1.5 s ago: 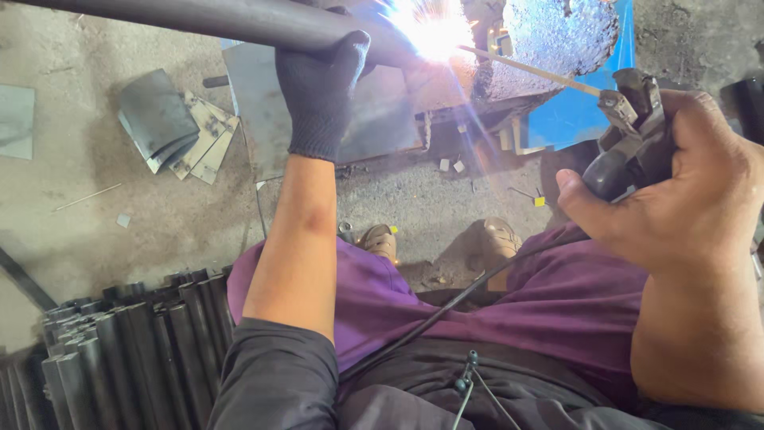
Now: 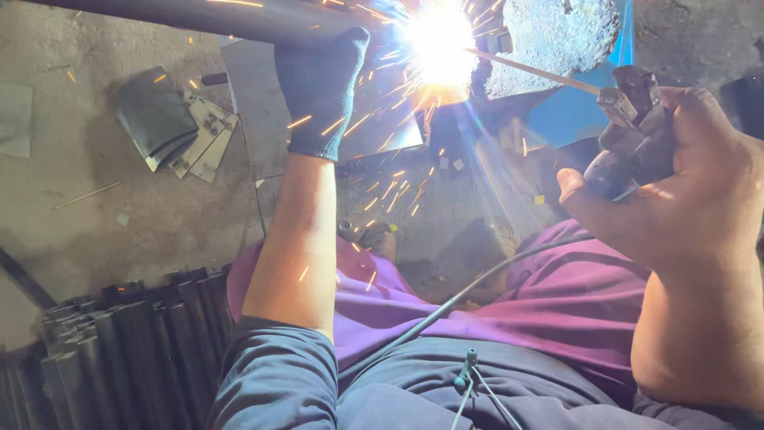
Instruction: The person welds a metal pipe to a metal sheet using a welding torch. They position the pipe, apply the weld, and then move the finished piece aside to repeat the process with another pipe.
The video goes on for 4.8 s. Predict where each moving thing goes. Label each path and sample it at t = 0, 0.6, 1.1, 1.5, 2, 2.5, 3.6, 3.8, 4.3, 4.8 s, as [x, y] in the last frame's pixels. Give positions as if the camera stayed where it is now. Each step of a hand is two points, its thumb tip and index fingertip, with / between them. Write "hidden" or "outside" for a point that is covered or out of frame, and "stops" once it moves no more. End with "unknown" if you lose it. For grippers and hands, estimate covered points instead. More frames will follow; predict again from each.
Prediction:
dark metal pipe: [245, 14] [216, 19] [260, 13] [260, 6] [262, 3] [269, 9] [271, 4] [288, 20] [208, 41] [448, 1]
square metal sheet: [356, 105] [356, 105] [356, 105] [356, 105] [356, 105] [356, 105] [356, 105] [356, 105] [356, 105] [309, 17]
welding torch with electrode: [630, 137] [670, 140] [543, 251] [480, 266] [468, 248] [470, 249] [542, 235] [560, 232] [632, 138] [541, 177]
left hand: [356, 39]/[345, 32] [374, 54]/[335, 24] [322, 25]/[284, 3] [334, 32]/[294, 3] [337, 29]/outside [337, 27]/outside [336, 30]/[298, 0] [332, 28]/[295, 0] [262, 4]/[232, 18] [409, 70]/[393, 10]
right hand: [570, 170]/[626, 121] [598, 161]/[666, 100] [502, 276]/[548, 211] [456, 291]/[471, 234] [448, 271]/[460, 218] [448, 269]/[461, 217] [449, 264]/[461, 210] [517, 241]/[554, 186] [577, 143]/[660, 101] [498, 195]/[547, 139]

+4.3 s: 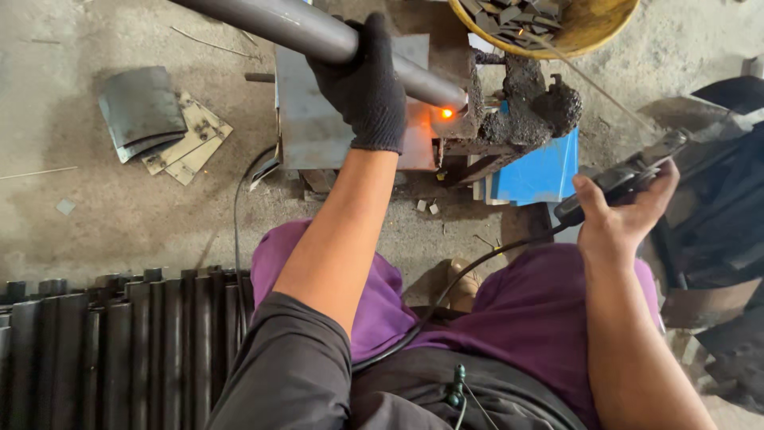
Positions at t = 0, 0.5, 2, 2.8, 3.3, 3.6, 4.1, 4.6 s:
dark metal pipe: [316, 33] [536, 50] [244, 7] [235, 20] [256, 24] [262, 23] [332, 16] [441, 77]
square metal sheet: [346, 107] [396, 42] [431, 42] [418, 41] [417, 41] [447, 42] [512, 44] [585, 172]
welding torch with electrode: [618, 182] [552, 202] [478, 203] [480, 205] [479, 204] [577, 183] [662, 334] [665, 338]
left hand: [378, 18]/[340, 23] [490, 93]/[496, 46] [355, 32]/[337, 31] [339, 32]/[324, 35] [348, 34]/[328, 28] [352, 40]/[331, 33] [386, 36]/[345, 4] [500, 108]/[475, 85]
right hand: [579, 181]/[638, 158] [516, 213]/[558, 174] [461, 209]/[475, 201] [459, 216]/[486, 176] [458, 217]/[488, 176] [554, 193]/[584, 169] [662, 311]/[662, 306] [690, 314]/[678, 316]

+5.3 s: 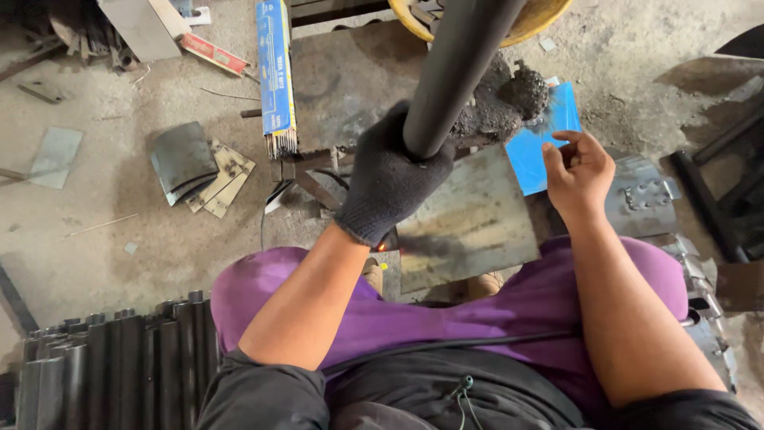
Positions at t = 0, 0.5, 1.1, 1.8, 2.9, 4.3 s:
dark metal pipe: [444, 90] [418, 231] [418, 240] [415, 231] stops
square metal sheet: [463, 221] [405, 209] [405, 203] [409, 216] stops
left hand: [450, 147]/[439, 116] [425, 229]/[429, 234] [419, 237]/[423, 239] [431, 300]/[432, 280] [445, 283]/[435, 280] [441, 274]/[420, 263]
right hand: [550, 144]/[556, 137] [529, 145]/[535, 137] [507, 145]/[515, 129] [486, 153]/[492, 136] [657, 278]/[645, 270] outside/[762, 181]

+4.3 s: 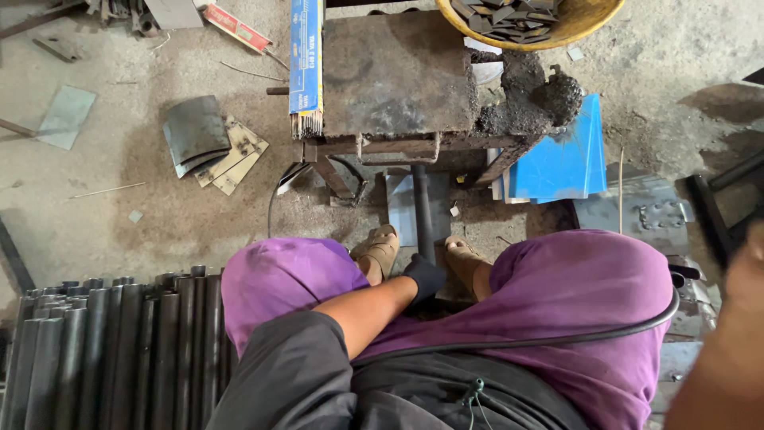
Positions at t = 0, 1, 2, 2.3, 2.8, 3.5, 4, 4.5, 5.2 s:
left hand: [444, 272]/[424, 260] [453, 253]/[438, 249] [439, 300]/[461, 278] [440, 296]/[462, 274] [435, 297]/[465, 268] [440, 294]/[469, 270] [441, 293]/[466, 265] [388, 218]/[375, 167] [435, 274]/[461, 254]
right hand: outside [477, 166]/[482, 157] [480, 166]/[485, 157] [478, 166]/[483, 157] [479, 168]/[485, 156] [482, 167]/[488, 155] [483, 167]/[488, 155] [488, 167]/[494, 158] [493, 168]/[498, 157]

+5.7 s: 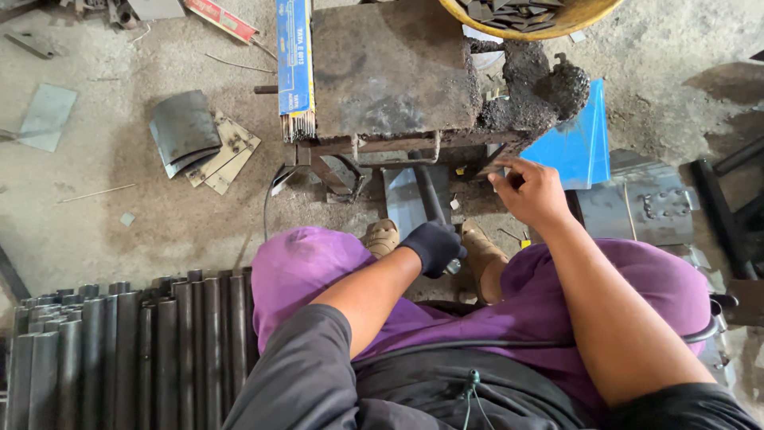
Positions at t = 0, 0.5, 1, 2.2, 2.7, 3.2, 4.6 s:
dark metal pipe: [434, 213] [426, 215] [425, 211] [431, 167] [479, 136] [484, 85] [439, 86]
square metal sheet: [417, 201] [416, 203] [417, 206] [485, 227] [518, 199] [554, 223] [400, 183]
left hand: [439, 265]/[452, 261] [430, 268]/[442, 258] [381, 228]/[390, 181] [473, 146]/[451, 129] [544, 99]/[521, 55] [608, 53]/outside [429, 114]/[469, 69]
right hand: [493, 177]/[498, 163] [497, 175]/[503, 161] [497, 170]/[502, 154] [582, 139]/[585, 141] [551, 153]/[559, 158] [694, 123]/[632, 128] [548, 165]/[558, 153]

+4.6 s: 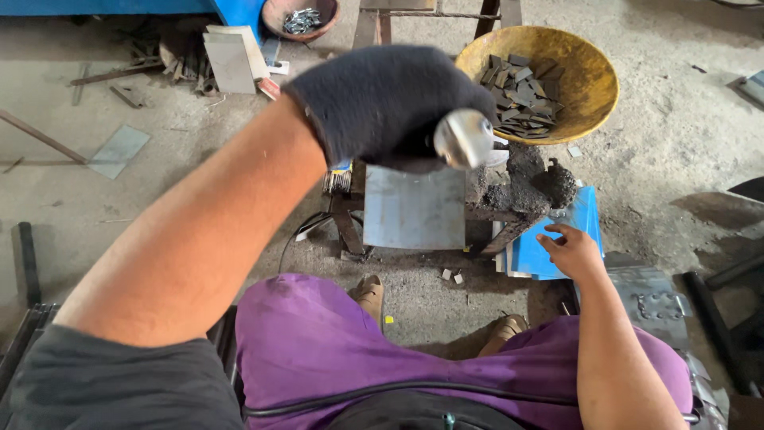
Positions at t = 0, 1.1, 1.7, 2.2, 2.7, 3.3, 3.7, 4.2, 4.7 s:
welding torch with electrode: hidden hidden hidden hidden hidden hidden hidden outside [596, 214]
small flat metal piece: hidden hidden hidden hidden [473, 223] [445, 229] [429, 232] [420, 218] [425, 189]
left hand: [440, 154]/[467, 127] [407, 174]/[401, 166] [407, 178]/[401, 171] [418, 190]/[415, 175] [454, 241]/[461, 223] [457, 285]/[459, 277] [428, 243]/[428, 240] [419, 231]/[417, 229] [425, 197]/[416, 198]
right hand: [538, 239]/[547, 231] [511, 116]/[518, 113] [515, 112]/[528, 118] [520, 118]/[526, 116] [487, 224]/[488, 214] [596, 336]/[613, 327] [678, 426]/[680, 426] outside [595, 203]/[594, 204]

